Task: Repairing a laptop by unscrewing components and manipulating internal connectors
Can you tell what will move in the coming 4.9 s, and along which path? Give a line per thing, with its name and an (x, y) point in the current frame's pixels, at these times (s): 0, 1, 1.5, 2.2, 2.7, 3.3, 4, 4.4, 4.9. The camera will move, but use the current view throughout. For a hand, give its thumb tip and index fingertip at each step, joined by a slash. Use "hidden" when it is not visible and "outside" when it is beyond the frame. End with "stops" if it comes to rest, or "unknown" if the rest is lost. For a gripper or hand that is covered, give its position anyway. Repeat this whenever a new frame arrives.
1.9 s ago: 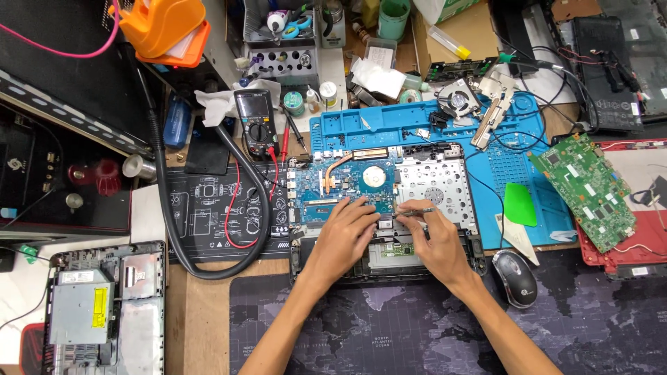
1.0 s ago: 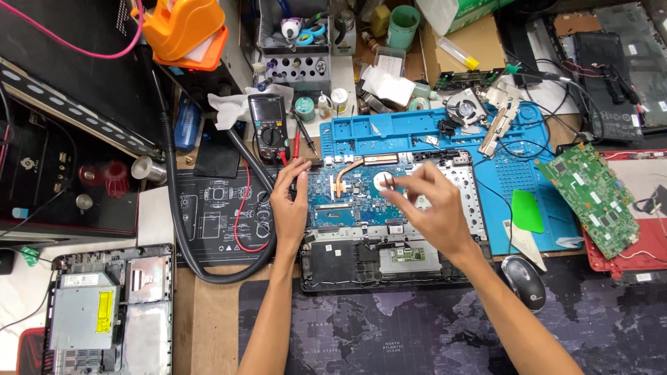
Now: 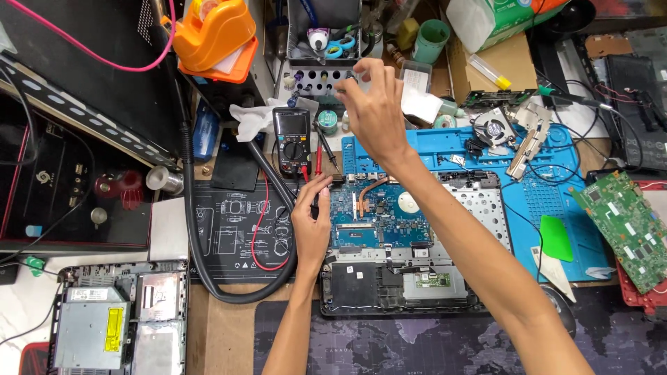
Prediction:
laptop cooling fan: (493, 128) (493, 128) (493, 128) (490, 123) (494, 113) (410, 207) (411, 203) (412, 202) (418, 201)
left hand: (325, 190)/(334, 178) (330, 191)/(340, 180) (335, 191)/(345, 179) (337, 192)/(346, 180) (333, 192)/(343, 179) (335, 193)/(343, 181) (336, 193)/(344, 180) (382, 219)/(386, 207) (401, 234)/(404, 211)
right hand: (338, 94)/(344, 89) (394, 188)/(393, 181) (480, 155)/(484, 151) (471, 133)/(497, 122) (476, 111)/(498, 108) (405, 225)/(403, 199) (405, 221)/(402, 197) (407, 226)/(401, 198) (416, 235)/(422, 202)

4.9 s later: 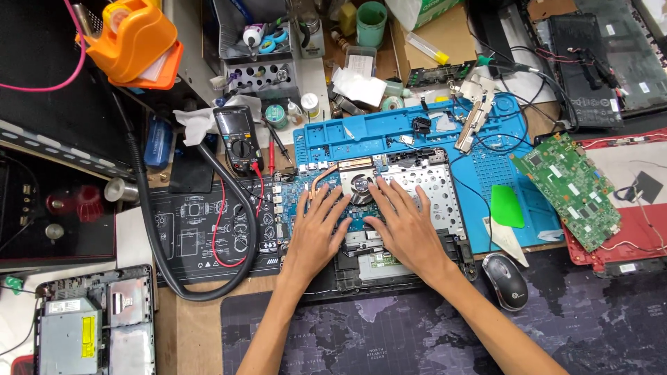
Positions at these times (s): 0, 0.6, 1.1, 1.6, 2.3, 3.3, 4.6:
black and blue precision screwdriver: hidden hidden hidden hidden hidden (320, 132) (487, 114)
left hand: (352, 219)/(352, 197) (352, 220)/(350, 196) (338, 210)/(337, 187) (285, 184)/(284, 163) (272, 183)/(271, 165) (274, 184)/(273, 164) (336, 184)/(338, 169)
right hand: (365, 218)/(368, 186) (360, 214)/(363, 182) (360, 215)/(362, 183) (361, 215)/(364, 184) (264, 174)/(247, 151) (321, 150)/(315, 122) (481, 114)/(495, 106)

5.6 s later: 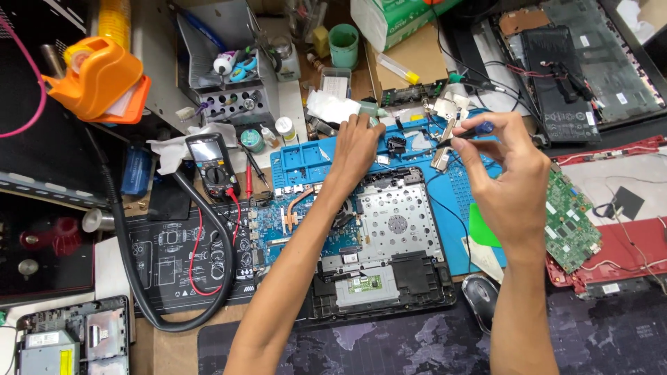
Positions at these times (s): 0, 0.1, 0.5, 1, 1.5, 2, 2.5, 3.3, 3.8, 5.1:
black and blue precision screwdriver: (456, 138) (455, 136) (454, 137) (453, 139) (404, 153) (386, 162) (387, 164) (369, 171) (354, 173) (345, 168)
left hand: (365, 135)/(379, 130) (366, 133)/(378, 128) (357, 138)/(373, 130) (372, 139)/(373, 138) (325, 190)/(323, 191) (323, 201)/(314, 199) (321, 203)/(314, 203) (352, 237)/(349, 207) (354, 240)/(355, 216) (350, 239)/(354, 219)
right hand: (458, 137)/(465, 128) (458, 136)/(465, 128) (457, 135)/(466, 127) (456, 136)/(467, 126) (415, 146)/(428, 138) (393, 158)/(403, 143) (394, 160)/(404, 147) (376, 166)/(390, 148) (366, 165)/(375, 146) (340, 163)/(351, 141)

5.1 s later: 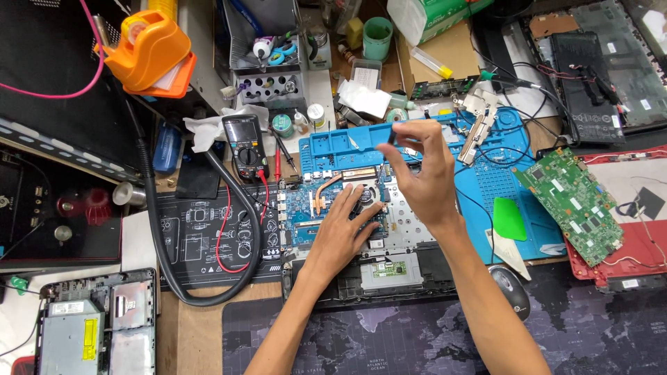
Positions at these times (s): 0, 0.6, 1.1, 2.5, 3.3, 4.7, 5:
right hand: (384, 145)/(398, 123) (389, 147)/(403, 132) (389, 146)/(393, 130) (390, 145)/(395, 131) (391, 145)/(396, 131) (397, 156)/(408, 133) (397, 157)/(410, 133)

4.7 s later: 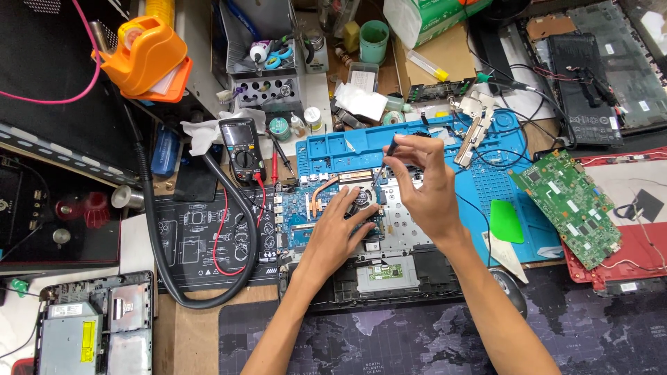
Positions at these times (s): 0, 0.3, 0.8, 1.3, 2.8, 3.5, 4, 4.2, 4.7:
black and blue precision screwdriver: (388, 156) (388, 156) (392, 155) (450, 130) (483, 116) (485, 116) (481, 117) (482, 118) (486, 116)
left hand: (375, 225)/(378, 207) (376, 225)/(379, 206) (375, 223)/(379, 207) (380, 191)/(382, 180) (393, 133)/(396, 125) (383, 131)/(399, 124) (387, 126)/(406, 119) (386, 128)/(405, 120) (384, 132)/(403, 122)
right hand: (391, 159)/(400, 135) (391, 159)/(402, 135) (395, 156)/(408, 132) (453, 124)/(488, 100) (489, 110)/(532, 93) (493, 110)/(537, 93) (488, 111)/(529, 95) (490, 111)/(532, 95) (494, 110)/(538, 93)

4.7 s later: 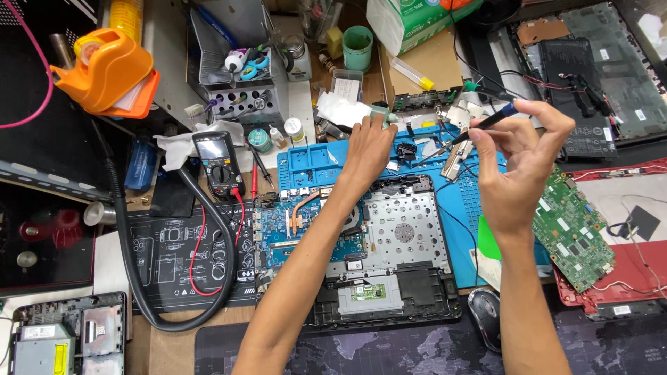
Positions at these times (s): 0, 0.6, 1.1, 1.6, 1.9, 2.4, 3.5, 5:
black and blue precision screwdriver: (467, 134) (467, 135) (447, 145) (394, 171) (387, 172) (396, 170) (389, 180) (324, 219)
tiny screw: hidden hidden hidden (336, 204) (332, 209) (331, 208) (323, 215) hidden
left hand: (370, 141)/(389, 131) (373, 140)/(387, 130) (374, 160)/(376, 157) (333, 206)/(336, 203) (332, 212)/(330, 208) (329, 209)/(328, 196) (319, 219)/(322, 212) (308, 243)/(326, 222)
right hand: (476, 127)/(521, 112) (475, 128)/(518, 113) (453, 139)/(494, 124) (399, 169)/(444, 143) (389, 171)/(432, 147) (404, 166)/(448, 144) (400, 175)/(444, 153) (333, 217)/(334, 198)

